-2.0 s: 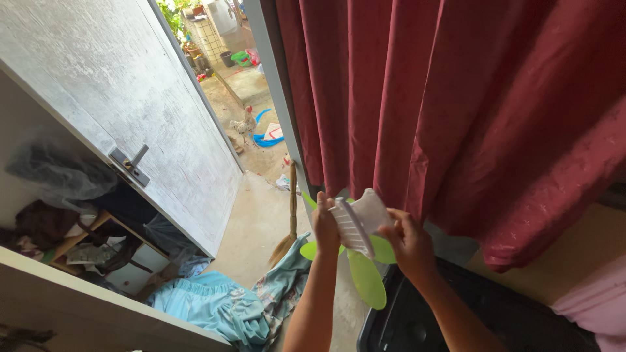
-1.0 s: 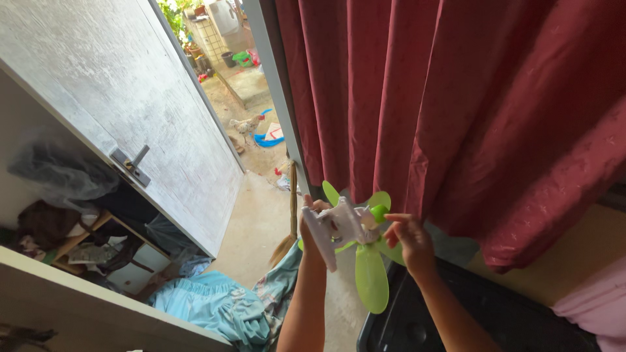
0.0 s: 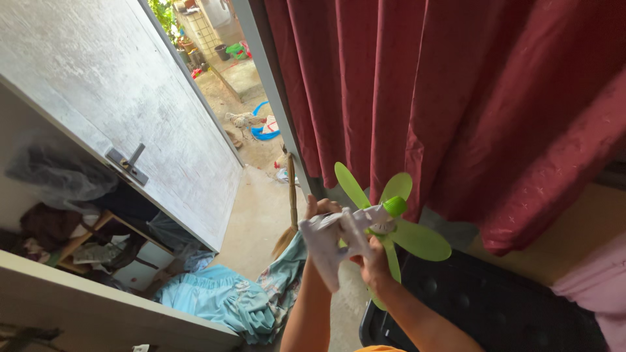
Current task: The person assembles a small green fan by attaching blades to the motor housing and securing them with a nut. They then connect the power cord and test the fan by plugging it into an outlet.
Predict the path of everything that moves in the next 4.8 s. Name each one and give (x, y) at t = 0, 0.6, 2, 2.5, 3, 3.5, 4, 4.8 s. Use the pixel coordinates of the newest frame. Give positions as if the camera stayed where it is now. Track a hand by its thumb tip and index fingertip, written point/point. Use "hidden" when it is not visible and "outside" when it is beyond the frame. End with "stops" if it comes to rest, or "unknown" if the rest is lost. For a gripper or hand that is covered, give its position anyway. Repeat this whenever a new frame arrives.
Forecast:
white and green clip fan: (354, 229) (345, 232) (369, 232) (360, 231) (372, 225) (321, 281) outside outside
left hand: (308, 198)/(337, 217) (298, 202)/(328, 221) (322, 211)/(352, 229) (313, 208)/(343, 224) (329, 194)/(356, 205) (257, 293)/(296, 292) outside unknown
right hand: (364, 235)/(358, 232) (355, 242)/(350, 237) (368, 234)/(364, 227) (374, 240)/(366, 223) (391, 240)/(383, 235) (344, 275)/(343, 269) outside outside

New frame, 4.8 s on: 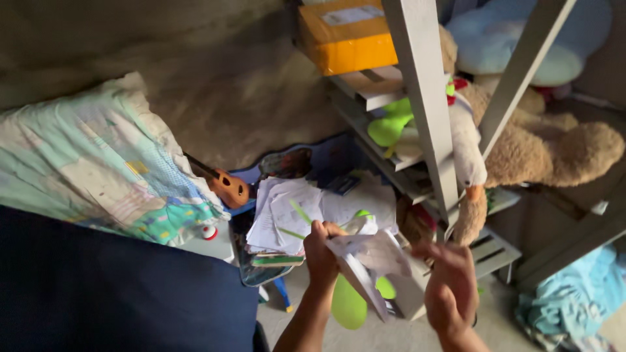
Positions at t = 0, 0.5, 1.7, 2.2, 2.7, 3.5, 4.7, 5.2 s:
white and green clip fan: (367, 256) (363, 258) (362, 241) (360, 262) (345, 260) (315, 283) (328, 253) (278, 210)
left hand: (317, 223)/(342, 239) (325, 234)/(341, 246) (342, 209)/(351, 220) (321, 255)/(359, 265) (328, 291)/(383, 314) (345, 283)/(356, 267) (350, 254)/(366, 251) (320, 206)/(327, 211)
right hand: (442, 291)/(432, 250) (407, 260)/(404, 244) (386, 234)/(390, 217) (382, 257)/(385, 240) (399, 313)/(393, 291) (403, 314)/(403, 265) (412, 330)/(414, 288) (398, 260)/(407, 211)

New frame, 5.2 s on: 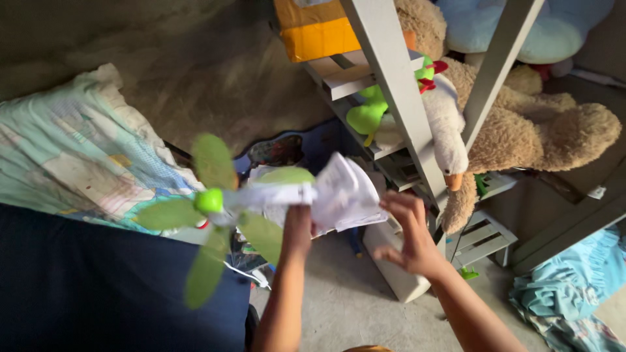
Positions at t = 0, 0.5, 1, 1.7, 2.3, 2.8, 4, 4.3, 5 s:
white and green clip fan: (269, 198) (289, 172) (295, 161) (307, 139) (307, 136) (314, 135) (291, 136) (287, 137) (255, 119)
translucent green fan blade: hidden (238, 233) (245, 220) (252, 176) (258, 176) (268, 173) (243, 175) (241, 180) (211, 159)
translucent green fan blade: hidden (288, 209) (294, 200) (303, 179) (307, 177) (313, 174) (277, 168) (269, 170) (212, 155)
left hand: (306, 194)/(314, 199) (326, 172)/(318, 168) (335, 164)/(329, 161) (338, 155)/(329, 153) (340, 146)/(336, 143) (258, 201)/(253, 196) (244, 160)/(254, 164) (243, 159)/(253, 160) (205, 179)/(211, 173)
right hand: (372, 251)/(384, 202) (381, 180)/(377, 168) (372, 132)/(370, 134) (362, 141)/(362, 139) (365, 145)/(363, 137) (377, 138)/(381, 141) (322, 157)/(335, 164) (312, 164)/(329, 155) (267, 148)/(264, 142)

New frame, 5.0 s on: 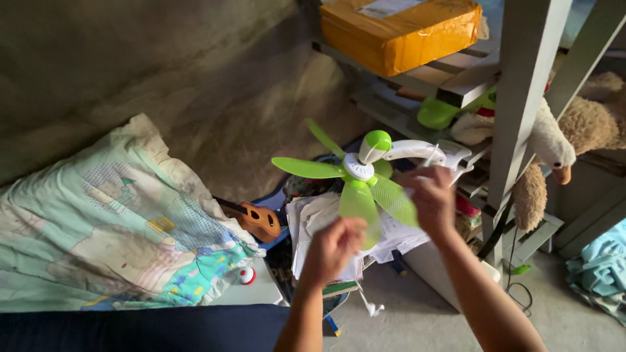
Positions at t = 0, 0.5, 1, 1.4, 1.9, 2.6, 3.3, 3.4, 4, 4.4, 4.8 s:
white and green clip fan: (386, 158) (382, 164) (392, 168) (402, 176) (400, 175) (401, 176) (408, 175) (413, 175) (412, 177) (409, 180) (397, 181)
translucent green fan blade: (358, 211) (353, 221) (335, 225) (324, 220) (318, 208) (332, 213) (344, 216) (349, 215) (338, 206) (306, 217) (317, 212)
translucent green fan blade: (395, 200) (395, 200) (395, 200) (422, 239) (413, 240) (425, 241) (417, 243) (422, 242) (414, 239) (416, 239) (405, 241)
left hand: (359, 235)/(359, 226) (338, 220)/(341, 207) (299, 220)/(296, 207) (362, 220)/(337, 199) (354, 199)/(344, 188) (365, 221)/(336, 192) (305, 208)/(338, 209) (305, 201)/(340, 206) (301, 183)/(331, 195) (268, 196)/(299, 207) (294, 191)/(307, 200)
right hand: (408, 187)/(402, 182) (480, 214)/(476, 199) (403, 226)/(396, 222) (391, 209)/(399, 177) (371, 200)/(378, 180) (378, 201)/(379, 178) (375, 199)/(379, 179) (379, 197)/(382, 174) (379, 197)/(381, 170) (382, 200)/(381, 172) (376, 188)/(371, 190)

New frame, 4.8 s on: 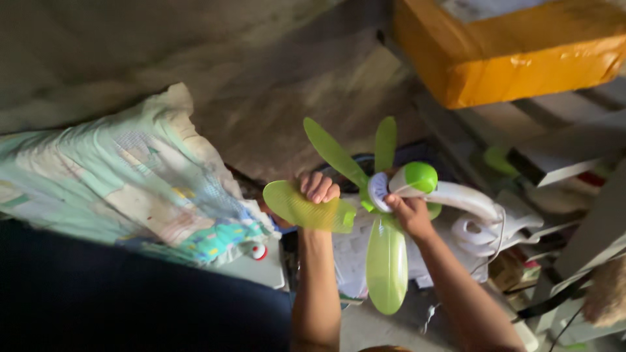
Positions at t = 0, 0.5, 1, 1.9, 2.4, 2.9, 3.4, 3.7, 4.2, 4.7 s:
white and green clip fan: (419, 192) (411, 192) (407, 198) (376, 165) stops
translucent green fan blade: (307, 207) (318, 222) (360, 244) outside outside outside outside outside (489, 261) (454, 231)
translucent green fan blade: (387, 266) (382, 266) (380, 274) hidden hidden hidden hidden hidden (447, 192) (447, 192)
green hot glue gun: hidden hidden hidden (610, 274) (610, 274) outside outside outside (398, 222) (380, 154)
left hand: (289, 179)/(300, 191) (321, 182)/(334, 197) (371, 214)/(364, 204) (586, 322)/(583, 316) (620, 296)/(608, 297) (595, 280)/(583, 282) outside outside (405, 246)/(399, 232) (382, 175)/(376, 167)
right hand: (387, 196)/(383, 195) (383, 196)/(378, 195) (384, 201)/(383, 202) outside outside outside outside outside (499, 256)/(489, 248) (446, 201)/(435, 196)

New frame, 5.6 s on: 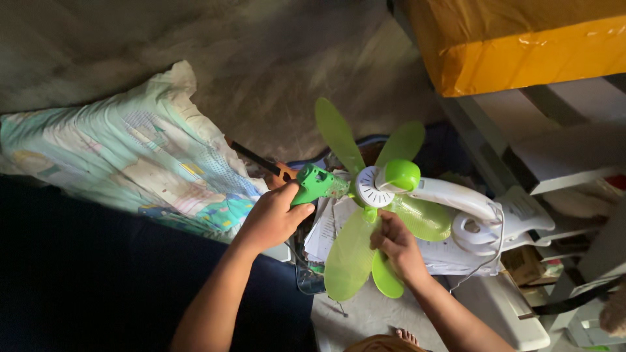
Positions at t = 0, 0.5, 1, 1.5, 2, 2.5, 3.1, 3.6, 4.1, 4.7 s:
white and green clip fan: (409, 188) (406, 190) (406, 187) (411, 175) (413, 171) (428, 167) (417, 171) (412, 172) (408, 177) (407, 173)
translucent green fan blade: (387, 274) (387, 276) (387, 272) (386, 269) (385, 257) (383, 251) (388, 254) (385, 257) (387, 260) (391, 264)
translucent green fan blade: (351, 256) (351, 258) (351, 256) (350, 251) (330, 257) (334, 233) (345, 226) stops
green hot glue gun: (316, 184) (314, 184) (276, 188) (312, 229) (291, 230) (316, 227) (318, 233) (320, 232) (329, 230) (336, 219)
left hand: (311, 207)/(296, 203) (309, 207)/(295, 200) (287, 211)/(279, 192) (339, 253)/(339, 249) (313, 253)/(311, 237) (333, 235)/(327, 230) (337, 238)/(336, 225) (341, 240)/(342, 225) stops
right hand: (373, 239)/(375, 215) (374, 241)/(374, 215) (373, 238)/(372, 212) (381, 201)/(374, 211) (390, 198)/(383, 207) (388, 188)/(386, 201) (391, 200)/(386, 200) (380, 195)/(381, 205) (382, 202)/(382, 206) (386, 207)/(382, 202)

